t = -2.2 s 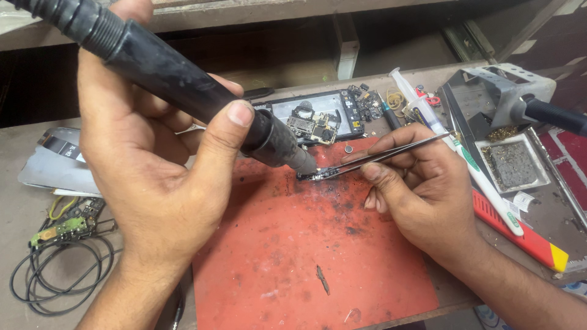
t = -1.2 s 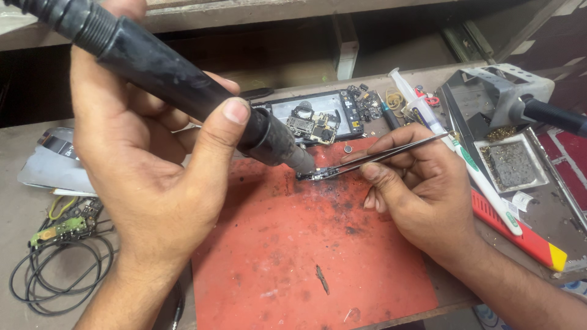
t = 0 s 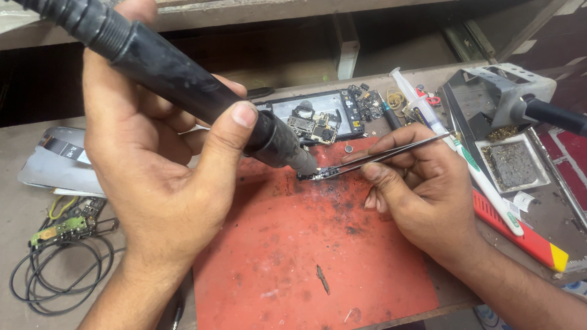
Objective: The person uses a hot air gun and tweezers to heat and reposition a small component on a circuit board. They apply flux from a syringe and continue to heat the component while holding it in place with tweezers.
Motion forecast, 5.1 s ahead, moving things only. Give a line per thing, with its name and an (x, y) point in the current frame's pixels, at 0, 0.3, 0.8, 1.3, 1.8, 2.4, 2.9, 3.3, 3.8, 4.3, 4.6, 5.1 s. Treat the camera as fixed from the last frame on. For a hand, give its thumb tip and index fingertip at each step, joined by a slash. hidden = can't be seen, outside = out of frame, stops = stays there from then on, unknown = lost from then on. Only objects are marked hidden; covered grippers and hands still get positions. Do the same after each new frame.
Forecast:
black hot air gun: (184, 83) (186, 84) (188, 85) (187, 84) (177, 80) (176, 79) (178, 79) (173, 78) (174, 78) (176, 80) stops
left hand: (240, 112)/(140, 24) (247, 107)/(141, 13) (250, 111)/(143, 10) (247, 108)/(141, 7) (237, 104)/(130, 7) (237, 99)/(125, 1) (236, 102)/(125, 6) (235, 100)/(117, 5) (236, 102)/(114, 3) (233, 101)/(121, 5) (240, 103)/(134, 1) (236, 106)/(127, 6)

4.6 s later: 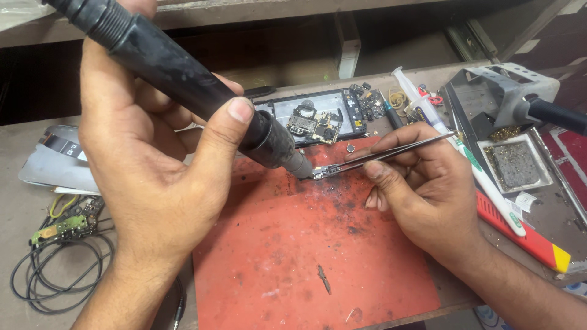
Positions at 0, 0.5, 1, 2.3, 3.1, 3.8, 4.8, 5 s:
left hand: (239, 100)/outside (235, 103)/(125, 1) (237, 98)/(128, 1) (236, 101)/(128, 2) (236, 98)/outside (235, 97)/(117, 4) (243, 101)/(139, 3) (236, 99)/(131, 2)

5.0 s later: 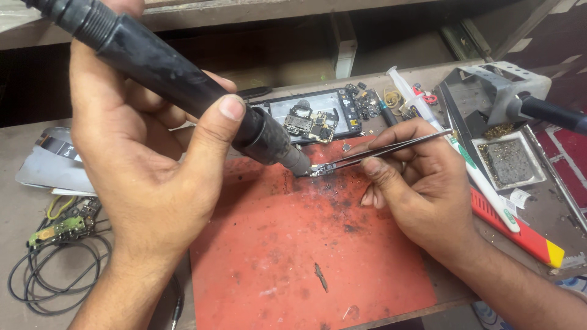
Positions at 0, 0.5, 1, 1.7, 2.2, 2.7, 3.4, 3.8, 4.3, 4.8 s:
black hot air gun: (172, 77) (171, 77) (174, 76) (182, 82) (178, 81) (178, 80) (188, 84) (189, 85) (178, 79) (183, 82)
left hand: (232, 99)/(126, 4) (230, 96)/outside (232, 101)/(121, 6) (246, 107)/(135, 7) (245, 102)/(132, 3) (242, 105)/(132, 12) (252, 107)/(141, 8) (252, 108)/(140, 6) (241, 99)/outside (245, 107)/(134, 12)

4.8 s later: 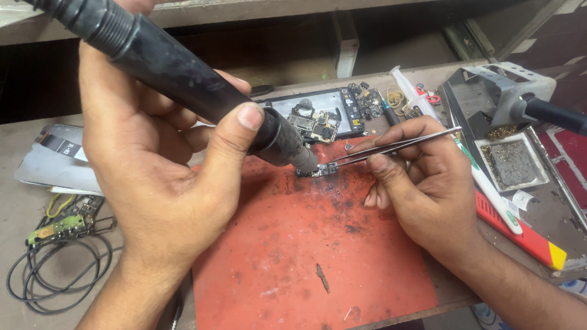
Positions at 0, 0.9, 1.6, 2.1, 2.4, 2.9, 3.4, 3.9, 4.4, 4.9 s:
left hand: (248, 107)/(135, 9) (257, 108)/(158, 6) (255, 111)/(150, 7) (243, 101)/(125, 3) (244, 104)/(130, 3) (246, 105)/(137, 6) (255, 111)/(144, 12) (241, 98)/(123, 0) (238, 101)/outside (240, 100)/(127, 2)
right hand: (377, 156)/(385, 142) (378, 156)/(386, 140) (375, 155)/(385, 139) (377, 157)/(385, 141) (377, 158)/(383, 142) (377, 158)/(385, 140) (378, 156)/(385, 139) (374, 160)/(382, 144) (370, 167)/(375, 149) (371, 167)/(377, 149)

